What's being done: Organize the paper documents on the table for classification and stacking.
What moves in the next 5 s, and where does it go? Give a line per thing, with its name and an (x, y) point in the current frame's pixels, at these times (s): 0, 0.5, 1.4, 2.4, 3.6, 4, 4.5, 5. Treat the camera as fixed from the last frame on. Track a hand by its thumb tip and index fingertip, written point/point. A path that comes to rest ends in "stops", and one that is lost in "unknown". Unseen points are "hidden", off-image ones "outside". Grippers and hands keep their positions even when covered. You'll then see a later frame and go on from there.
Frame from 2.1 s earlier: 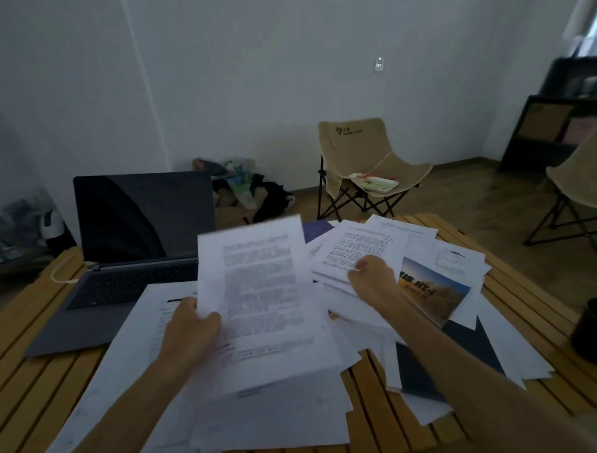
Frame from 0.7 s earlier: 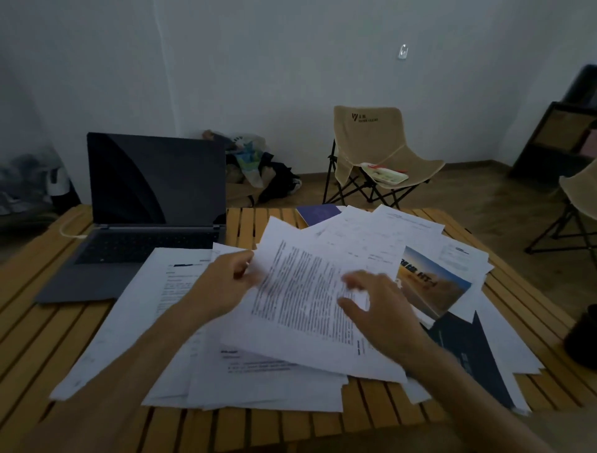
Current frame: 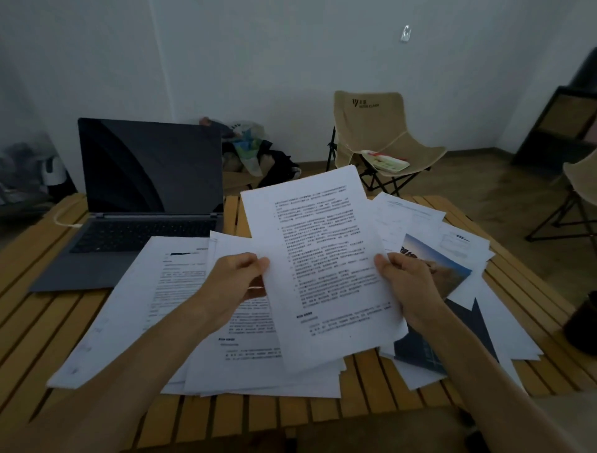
printed page with paragraphs: (322, 266) (313, 252) (350, 240) (219, 222) (214, 299) hidden hidden hidden
sheet with faint handwriting: hidden (238, 211) (246, 313) (246, 348) hidden hidden hidden hidden
blank white sheet: hidden hidden hidden (345, 252) (270, 303) (268, 297) stops
handwritten notes sheet: (359, 228) (359, 228) (359, 228) (359, 228) (359, 228) (361, 226) (363, 217) (325, 264)
left hand: (267, 262)/(275, 270) (247, 237)/(252, 247) (229, 267)/(205, 246) (180, 228)/(189, 229) (226, 257)/(227, 269) (267, 287)/(251, 253) (291, 302)/(279, 278) (270, 253)/(273, 248)
right hand: (375, 256)/(369, 266) (366, 257)/(358, 261) (378, 263)/(372, 259) (383, 259)/(375, 267) (323, 282)/(325, 292) (370, 252)/(376, 251) (382, 242)/(378, 245) (315, 314)/(320, 342)

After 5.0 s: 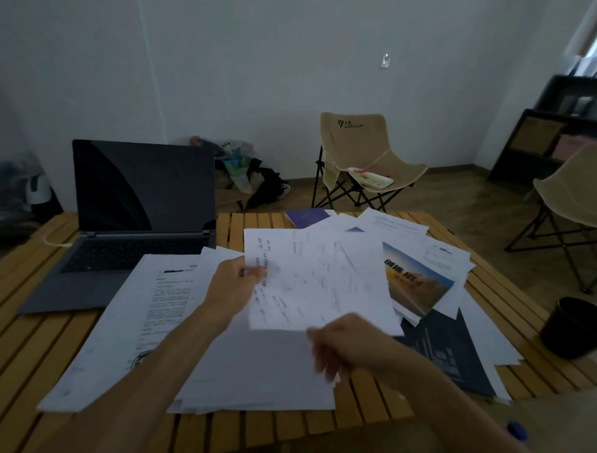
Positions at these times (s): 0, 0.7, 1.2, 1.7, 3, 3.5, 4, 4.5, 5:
handwritten notes sheet: (317, 278) (279, 310) (263, 306) (263, 306) hidden hidden hidden hidden hidden
2024 booklet: (410, 278) (410, 278) (378, 266) (385, 271) (274, 296) (299, 308) stops
registration form: hidden hidden hidden hidden hidden (374, 287) (386, 312) (376, 299) (376, 248)
left hand: (264, 268)/(267, 264) (257, 280)/(249, 259) (285, 320)/(276, 293) (287, 321)/(276, 294) (264, 324)/(262, 321) (321, 302)/(314, 259) (336, 292)/(343, 275) (313, 315)/(349, 298) (372, 152)/(366, 188)
right hand: (309, 326)/(314, 354) (324, 287)/(319, 289) (404, 275)/(432, 274) (415, 278)/(434, 268) (365, 276)/(372, 277) (405, 262)/(400, 255) (441, 293)/(428, 299) (408, 289)/(404, 276) (399, 261)/(398, 244)

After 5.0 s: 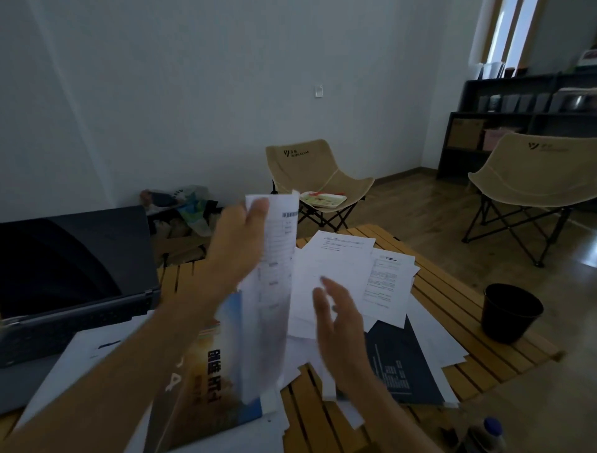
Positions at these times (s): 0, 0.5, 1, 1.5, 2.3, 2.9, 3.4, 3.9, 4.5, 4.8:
registration form: (269, 290) (231, 265) (195, 325) (198, 368) (207, 360) stops
document with redacted lines: hidden hidden hidden hidden hidden (321, 319) (332, 322) (331, 292) (343, 312) (358, 298)
left hand: (262, 194)/(268, 227) (170, 177)/(181, 202) (148, 266)/(135, 252) (180, 348)/(181, 312) (186, 391)/(200, 359) (341, 344)/(332, 300) (306, 337)/(316, 324) (329, 321)/(331, 311) (275, 304)/(297, 300) (336, 252)/(337, 251)
right hand: (313, 291)/(321, 271) (286, 332)/(279, 313) (261, 348)/(244, 335) (248, 364)/(243, 371) (354, 307)/(359, 307) (337, 342)/(358, 311) (349, 328)/(362, 311) (373, 314)/(368, 312) (393, 301)/(391, 289) (367, 277)/(377, 277)

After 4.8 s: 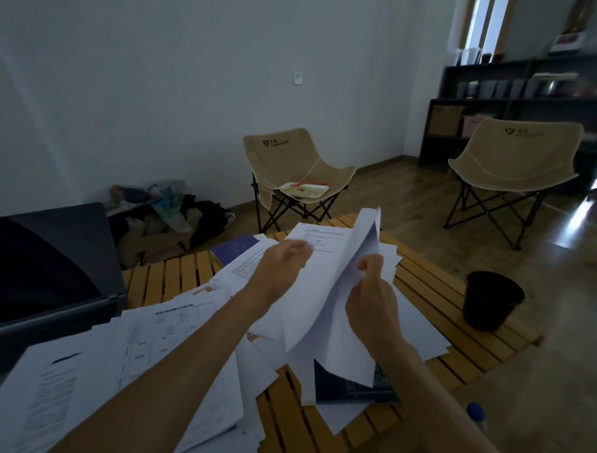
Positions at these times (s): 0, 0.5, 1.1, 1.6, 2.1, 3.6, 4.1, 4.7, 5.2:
document with redacted lines: (336, 294) (285, 278) (242, 266) (181, 296) (175, 371) (135, 377) hidden hidden hidden
handwritten table sheet: hidden hidden hidden hidden (287, 303) (250, 331) (165, 372) (182, 376) (174, 331)
stack of white papers: (177, 392) (177, 392) (177, 392) (177, 392) (177, 392) (177, 392) (177, 392) (164, 401) (148, 358)
left hand: (311, 246)/(313, 245) (271, 192)/(270, 211) (168, 179)/(184, 195) (138, 282)/(140, 266) (150, 353)/(156, 312) (219, 374)/(229, 374) (30, 401)/(29, 428) (127, 367)/(123, 363) (113, 337)/(109, 305)
right hand: (345, 272)/(356, 271) (256, 335)/(250, 333) (278, 310)/(275, 292) (230, 329)/(229, 321) (313, 325)/(340, 318) (298, 322)/(311, 327) (224, 340)/(227, 337) (236, 346)/(241, 344) (222, 329)/(244, 309)

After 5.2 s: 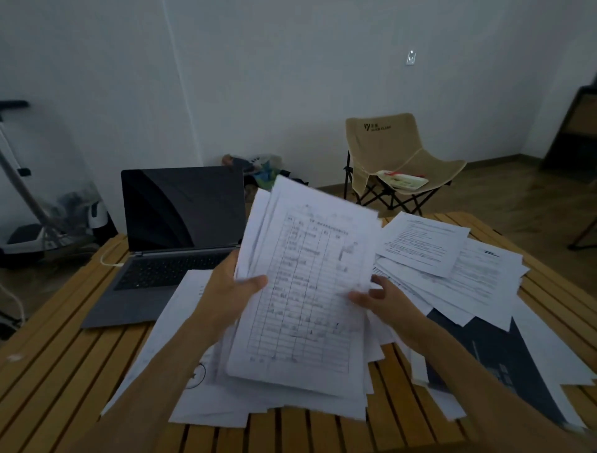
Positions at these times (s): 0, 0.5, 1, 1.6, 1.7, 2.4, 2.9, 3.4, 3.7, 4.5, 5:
handwritten table sheet: (306, 285) (304, 216) (321, 321) (340, 264) (334, 296) (322, 297) (327, 309) (326, 312) (329, 292) (324, 293) (324, 307)
stack of white papers: (303, 299) (302, 223) (321, 326) (350, 250) (344, 282) (327, 291) (329, 303) (327, 311) (326, 293) (314, 294) (312, 312)
left hand: (266, 277)/(264, 250) (264, 244)/(249, 222) (259, 304)/(263, 299) (254, 271)/(253, 244) (255, 288)/(254, 260) (250, 283)/(250, 260) (249, 263)/(243, 248) (248, 239)/(243, 242) (257, 266)/(237, 239) (255, 322)/(269, 301) (257, 330)/(265, 311)
right hand: (346, 293)/(358, 282) (407, 247)/(366, 245) (372, 332)/(368, 327) (420, 263)/(413, 243) (412, 274)/(407, 256) (386, 288)/(383, 267) (388, 284)/(388, 261) (374, 316)/(376, 297) (380, 302)/(381, 288) (353, 261)/(348, 241) (362, 267)/(357, 262)

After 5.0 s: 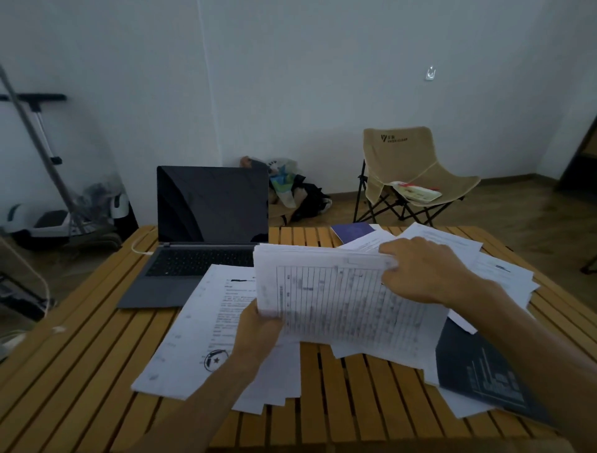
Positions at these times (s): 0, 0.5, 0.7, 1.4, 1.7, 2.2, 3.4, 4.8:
handwritten table sheet: (345, 304) (344, 275) (337, 290) (346, 333) (344, 390) hidden hidden hidden
stack of white papers: (345, 302) (344, 275) (337, 290) (346, 333) (344, 379) (348, 350) (329, 291) (331, 276)
documents with round stamp: (224, 332) (224, 332) (229, 337) (238, 238) (327, 308) (349, 331) (339, 289) (334, 276)
left hand: (280, 321)/(289, 304) (227, 266)/(229, 268) (206, 304)/(170, 304) (195, 223)/(181, 217) (278, 296)/(271, 288) (308, 308)/(312, 297) (287, 258)/(281, 245) (276, 179)/(282, 206)
right hand: (384, 269)/(379, 264) (386, 251)/(373, 244) (375, 296)/(368, 286) (375, 342)/(369, 334) (382, 344)/(377, 348) (374, 339)/(370, 340) (367, 314)/(366, 283) (357, 341)/(343, 328)

